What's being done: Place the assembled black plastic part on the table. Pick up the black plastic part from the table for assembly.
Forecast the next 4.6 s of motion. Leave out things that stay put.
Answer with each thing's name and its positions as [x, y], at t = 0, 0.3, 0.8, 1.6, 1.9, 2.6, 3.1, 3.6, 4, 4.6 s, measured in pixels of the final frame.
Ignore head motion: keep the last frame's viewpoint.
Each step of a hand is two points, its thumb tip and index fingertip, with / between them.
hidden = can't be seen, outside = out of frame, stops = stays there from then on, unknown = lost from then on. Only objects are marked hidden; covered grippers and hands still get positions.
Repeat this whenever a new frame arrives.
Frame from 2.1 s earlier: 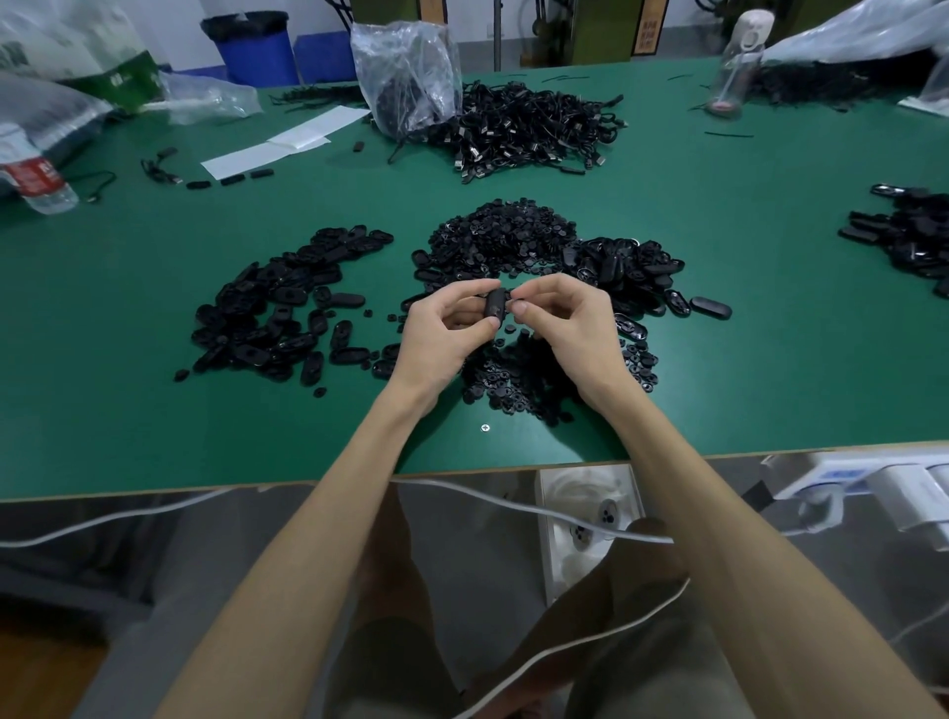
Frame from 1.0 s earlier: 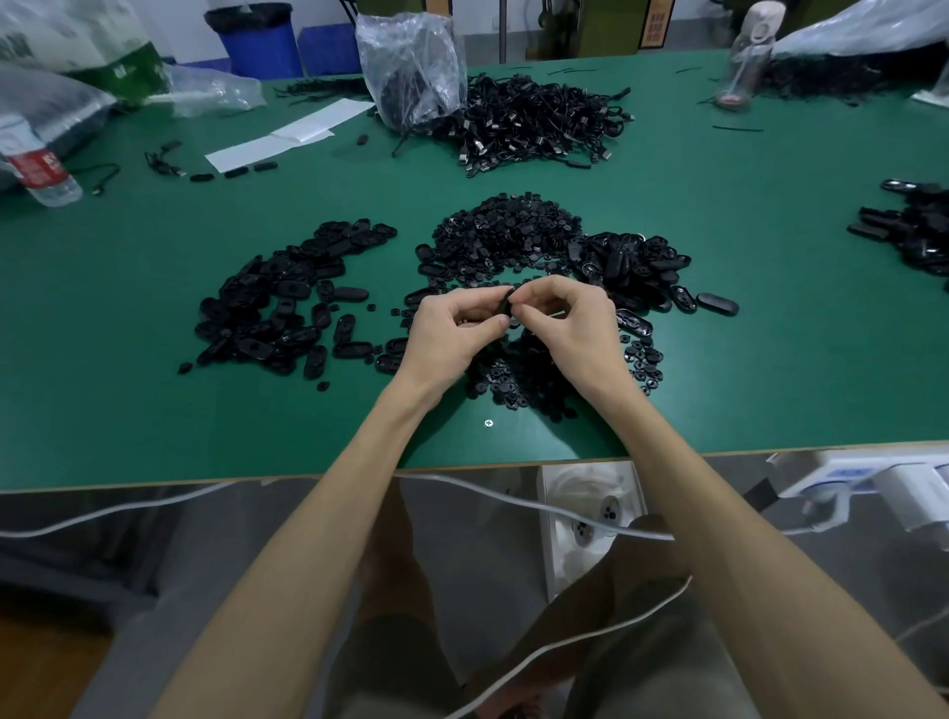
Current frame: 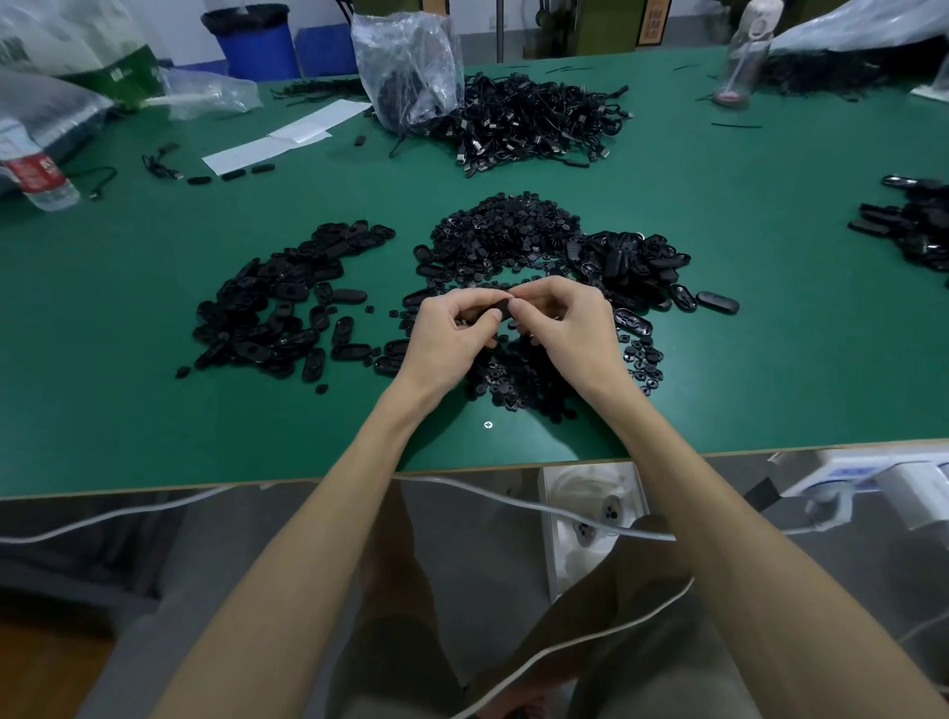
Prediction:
black oval plastic shell: [501, 305] [501, 309] [503, 309] [593, 261] [630, 266] hidden hidden hidden hidden hidden
left hand: [492, 315]/[508, 298] [489, 319]/[503, 297] [493, 320]/[510, 298] [489, 299]/[502, 289] [346, 311]/[327, 304] [414, 270]/[417, 278] [505, 295]/[503, 296] [496, 301]/[492, 293] [498, 313]/[502, 293] [497, 313]/[502, 293]
right hand: [516, 301]/[512, 296] [517, 311]/[510, 294] [518, 314]/[512, 296] [600, 275]/[600, 275] [615, 277]/[642, 270] [477, 334]/[484, 329] [527, 289]/[531, 286] [525, 293]/[521, 288] [529, 298]/[521, 280] [524, 295]/[526, 288]

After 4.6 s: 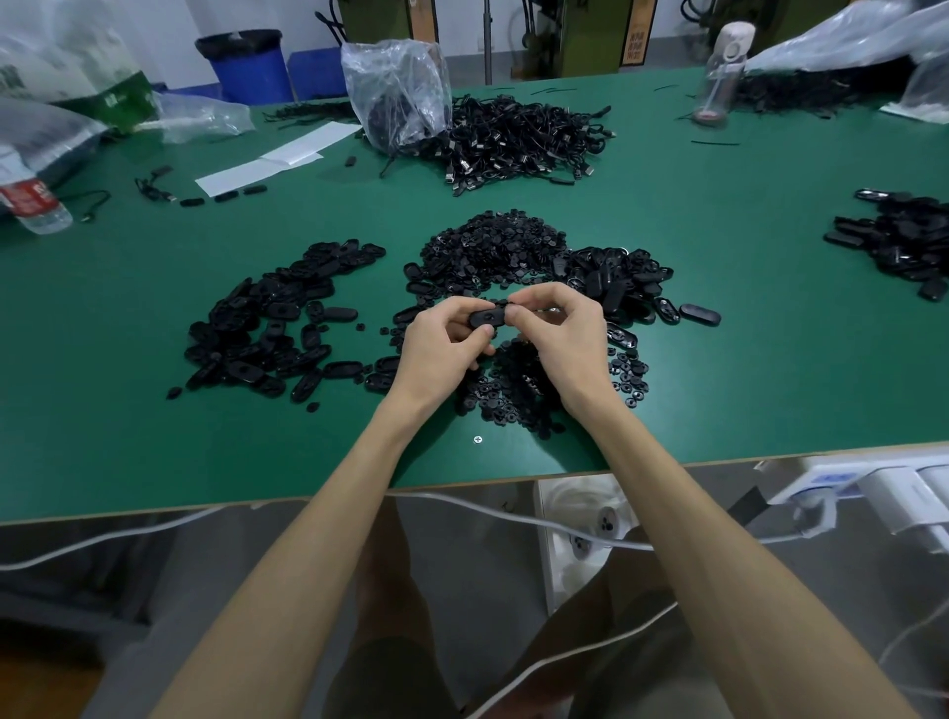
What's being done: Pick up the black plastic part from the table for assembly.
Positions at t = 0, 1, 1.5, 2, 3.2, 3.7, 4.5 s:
black oval plastic shell: [486, 317] [484, 314] [488, 311] [487, 313] [487, 306] [478, 320] [514, 292]
left hand: [485, 329]/[490, 309] [483, 323]/[478, 314] [478, 317]/[481, 314] [485, 321]/[487, 317] [480, 314]/[486, 315] [477, 329]/[481, 327] [488, 301]/[488, 284]
right hand: [511, 311]/[513, 304] [507, 315]/[493, 302] [507, 311]/[511, 306] [501, 317]/[499, 313] [506, 310]/[501, 291] [496, 323]/[496, 318] [528, 292]/[528, 297]

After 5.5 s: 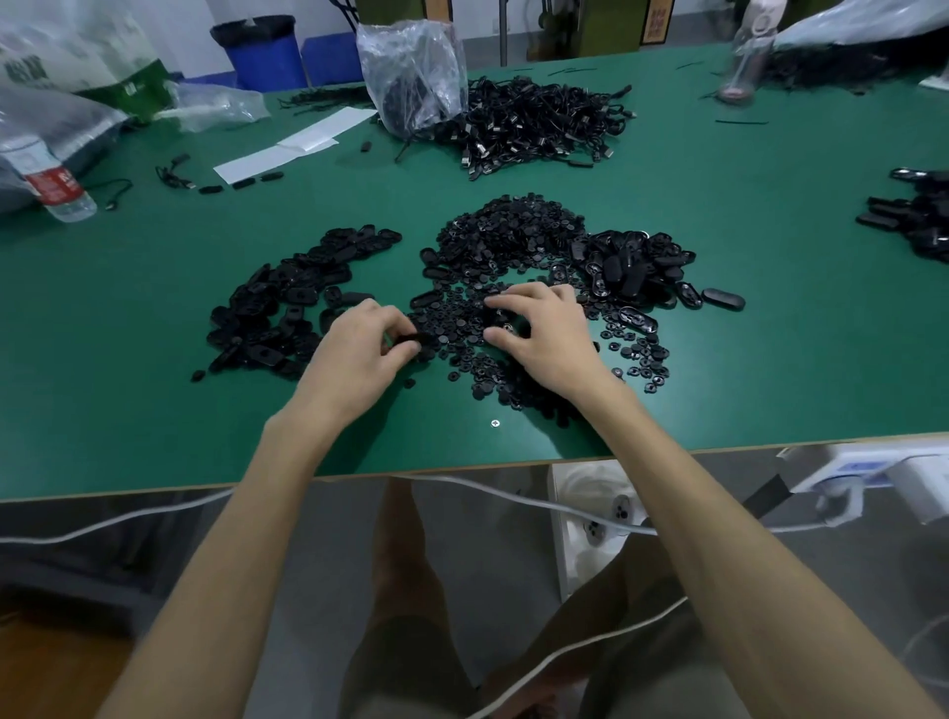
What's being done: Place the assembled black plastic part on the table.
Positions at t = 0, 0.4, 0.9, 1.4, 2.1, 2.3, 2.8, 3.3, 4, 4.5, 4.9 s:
black oval plastic shell: [411, 341] [475, 282] [462, 290] [462, 292] [463, 296] [463, 296] [470, 297] [476, 310] [492, 296] stops
black oval plastic shell: hidden hidden hidden [578, 244] [620, 213] [603, 240] hidden hidden hidden hidden hidden
left hand: [415, 341]/[411, 335] [476, 294]/[472, 295] [465, 295]/[459, 300] [462, 298]/[457, 302] [466, 299]/[460, 304] [466, 302]/[461, 307] [471, 304]/[465, 310] [485, 309]/[477, 315] [489, 304]/[487, 310] [476, 312]/[484, 285] [484, 315]/[481, 285]
right hand: [485, 325]/[488, 295] [495, 326]/[495, 288] [489, 315]/[495, 310] [583, 245]/[573, 250] [611, 221]/[612, 222] [609, 249]/[606, 243] [652, 252]/[648, 236] [535, 333]/[543, 325] [529, 290]/[525, 285] [511, 307]/[513, 292] [511, 314]/[513, 292]

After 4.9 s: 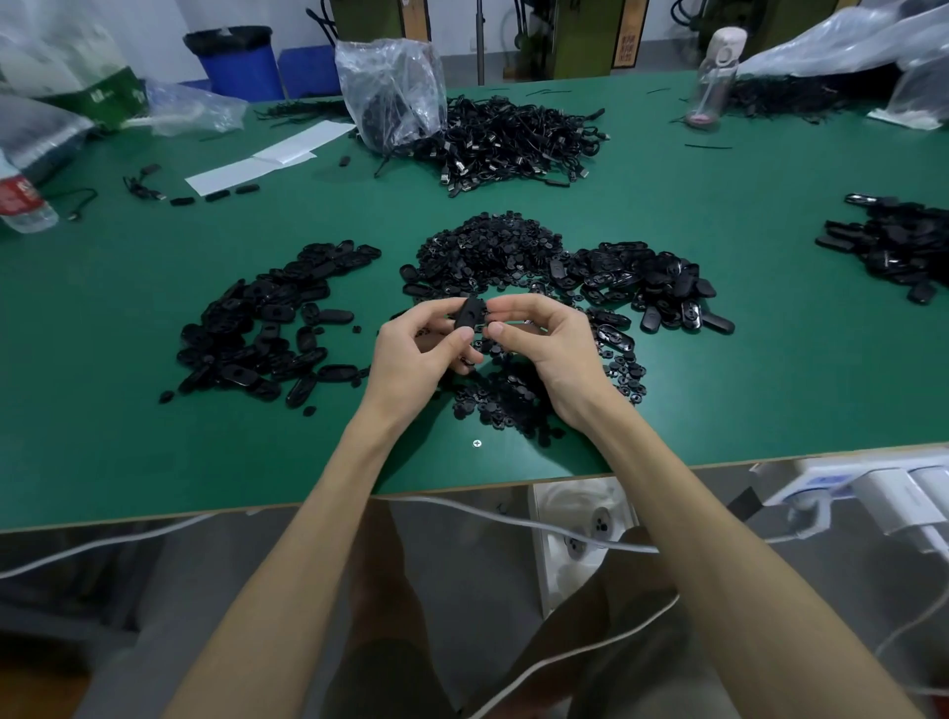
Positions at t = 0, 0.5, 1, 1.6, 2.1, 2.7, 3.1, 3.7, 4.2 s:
black oval plastic shell: [470, 313] [470, 316] [479, 325] [480, 326] [481, 328] [482, 329] [482, 327] [442, 313] [474, 323]
left hand: [465, 333]/[462, 304] [468, 335]/[468, 306] [473, 343]/[477, 315] [475, 337]/[476, 329] [472, 333]/[473, 326] [479, 340]/[478, 334] [481, 342]/[475, 335] [442, 322]/[443, 326] [471, 336]/[465, 337]
right hand: [492, 332]/[493, 311] [487, 339]/[491, 325] [493, 336]/[490, 308] [488, 333]/[494, 307] [494, 329]/[495, 310] [493, 332]/[495, 322] [498, 329]/[497, 319] [484, 356]/[458, 291] [487, 325]/[484, 317]

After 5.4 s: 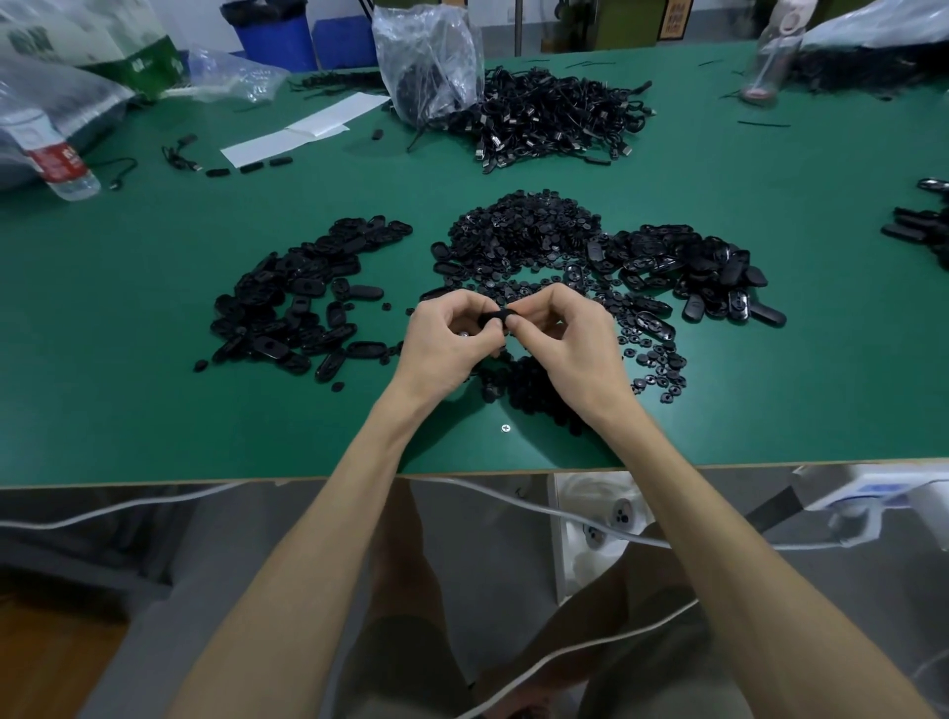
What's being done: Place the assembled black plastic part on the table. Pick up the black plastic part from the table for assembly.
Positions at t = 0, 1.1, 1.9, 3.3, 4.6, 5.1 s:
black oval plastic shell: [497, 317] [667, 245] hidden hidden hidden hidden
black oval plastic shell: hidden hidden hidden [382, 289] [527, 311] [527, 312]
left hand: [496, 329]/[499, 323] [389, 293]/[390, 267] [312, 337]/[300, 333] [365, 269]/[371, 269] [513, 327]/[527, 297] [515, 327]/[524, 299]
right hand: [515, 321]/[517, 317] [661, 253]/[649, 250] [534, 331]/[547, 314] [546, 312]/[551, 316] [553, 318]/[554, 308] [559, 310]/[562, 303]

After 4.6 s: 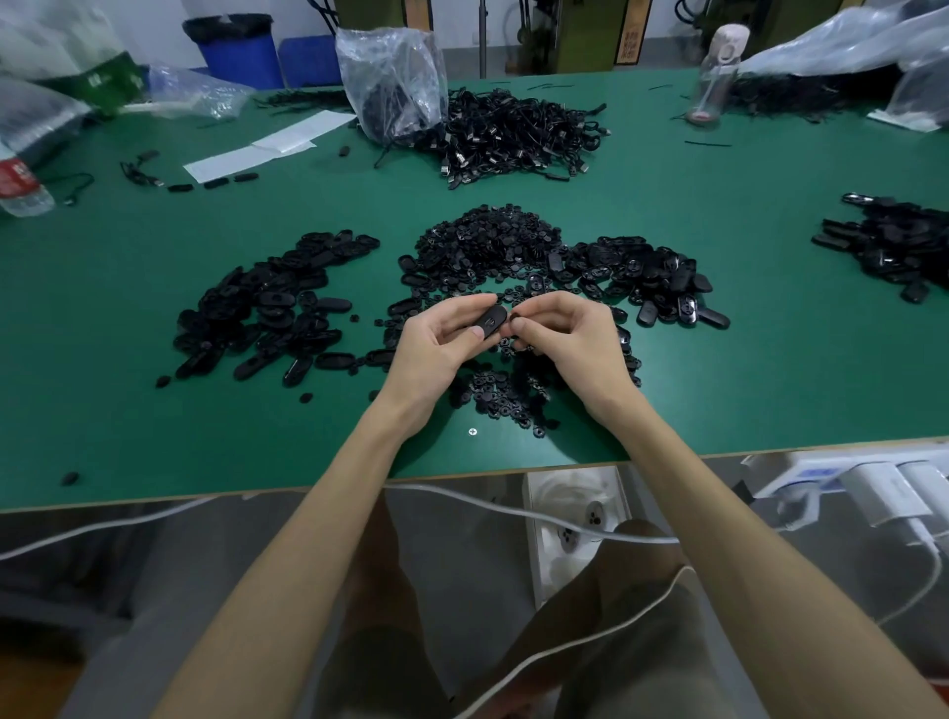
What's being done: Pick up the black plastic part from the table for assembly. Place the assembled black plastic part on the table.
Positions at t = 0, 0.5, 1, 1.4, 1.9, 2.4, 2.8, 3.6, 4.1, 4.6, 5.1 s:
black oval plastic shell: [491, 319] [491, 320] [498, 316] [502, 318] [500, 321] [484, 317] [496, 326] [496, 330] [523, 297] [615, 262] hidden
left hand: [478, 334]/[490, 305] [480, 334]/[488, 308] [491, 327]/[490, 312] [497, 331]/[496, 315] [496, 334]/[495, 317] [482, 327]/[476, 316] [492, 336]/[491, 324] [488, 337]/[493, 322] [487, 318]/[494, 297] [311, 305]/[319, 278] [283, 300]/[274, 299]
right hand: [515, 325]/[516, 316] [520, 317]/[523, 311] [512, 326]/[513, 318] [513, 326]/[517, 320] [513, 328]/[514, 322] [513, 326]/[491, 308] [509, 323]/[503, 320] [507, 331]/[510, 332] [532, 303]/[541, 306] [618, 271]/[610, 274] [658, 288]/[652, 283]

